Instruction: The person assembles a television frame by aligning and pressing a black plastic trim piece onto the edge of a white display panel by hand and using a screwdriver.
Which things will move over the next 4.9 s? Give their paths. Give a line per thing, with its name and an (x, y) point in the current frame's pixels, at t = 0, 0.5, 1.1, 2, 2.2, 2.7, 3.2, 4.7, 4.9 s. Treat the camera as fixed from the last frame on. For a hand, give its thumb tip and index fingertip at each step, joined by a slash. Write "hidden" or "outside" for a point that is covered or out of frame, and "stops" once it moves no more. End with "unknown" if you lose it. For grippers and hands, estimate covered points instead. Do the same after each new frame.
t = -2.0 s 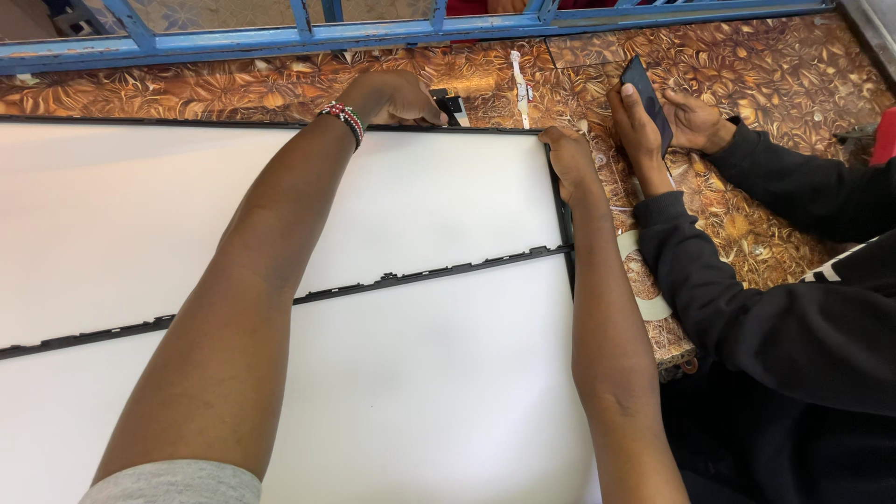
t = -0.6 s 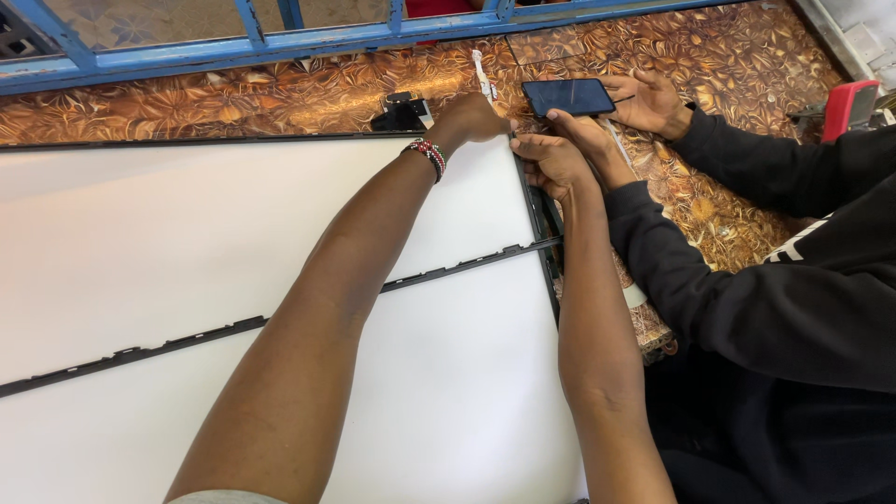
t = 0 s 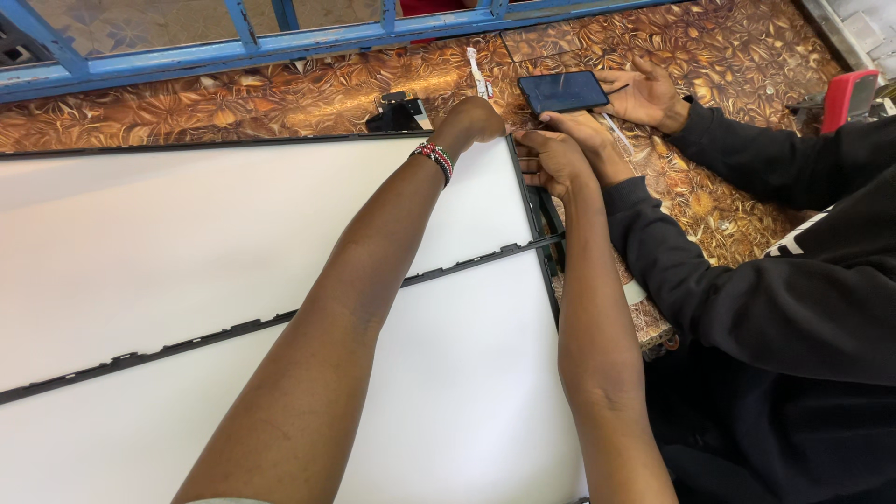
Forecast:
left hand: (504, 133)/(483, 121) (512, 129)/(486, 119) (508, 130)/(481, 126) (497, 126)/(485, 127) (492, 119)/(487, 125) (509, 115)/(484, 120) stops
right hand: (517, 135)/(515, 137) (507, 138)/(512, 140) (520, 133)/(517, 138) (519, 141)/(524, 145) (517, 136)/(526, 138) (517, 127)/(535, 143) (517, 128)/(533, 143) (510, 118)/(533, 143) (508, 118)/(528, 142)

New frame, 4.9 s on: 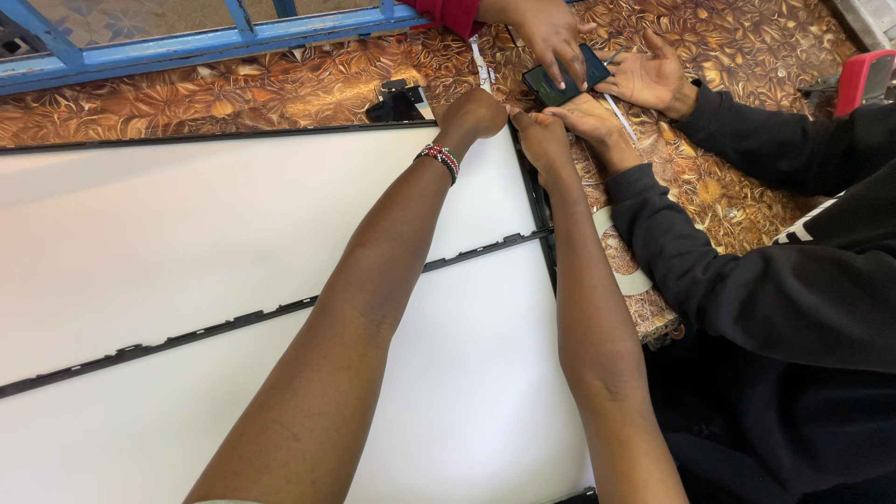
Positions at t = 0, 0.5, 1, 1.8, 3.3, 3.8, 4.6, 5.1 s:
long black plastic trim strip: (280, 311) (280, 311) (280, 311) (280, 311) (280, 311) (280, 311) (296, 283) (76, 452)
left hand: (513, 104)/(488, 112) (495, 112)/(486, 123) (499, 111)/(486, 114) (481, 115)/(483, 126) (203, 164)/(204, 153) unknown
right hand: (510, 106)/(531, 131) (511, 109)/(527, 134) (510, 108)/(523, 135) (511, 107)/(506, 124) (512, 98)/(504, 111) (517, 98)/(527, 121) (329, 285)/(318, 280) (177, 496)/(181, 466)

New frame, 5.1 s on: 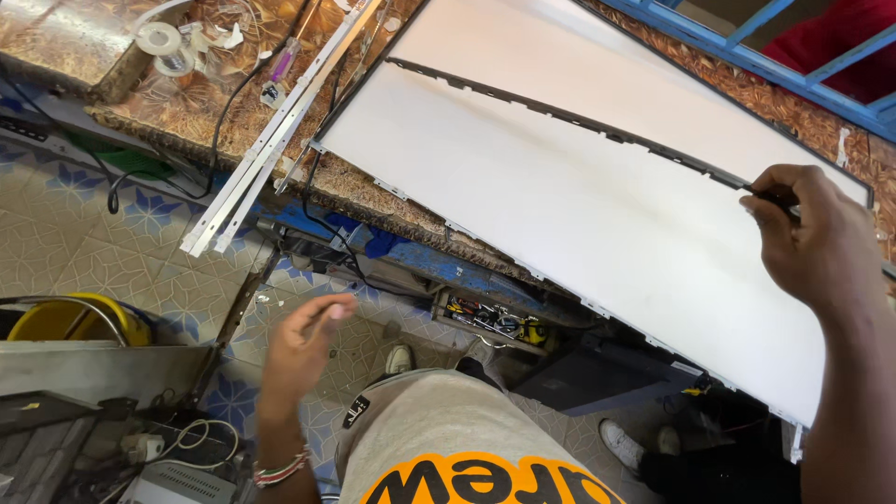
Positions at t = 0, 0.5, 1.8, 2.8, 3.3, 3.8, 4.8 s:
long black plastic trim strip: (675, 155) (466, 269) (541, 270) (556, 254) (542, 233) (529, 237) (525, 234)
left hand: (337, 312)/(349, 304) (428, 257)/(445, 267) (504, 238)/(510, 220) (305, 137)/(317, 126) (308, 156)/(320, 144) (309, 173)/(317, 153) (314, 172)/(321, 160)
right hand: (752, 200)/(765, 187) (613, 354)/(620, 337) (640, 346)/(649, 336) (676, 311)/(670, 304) unknown

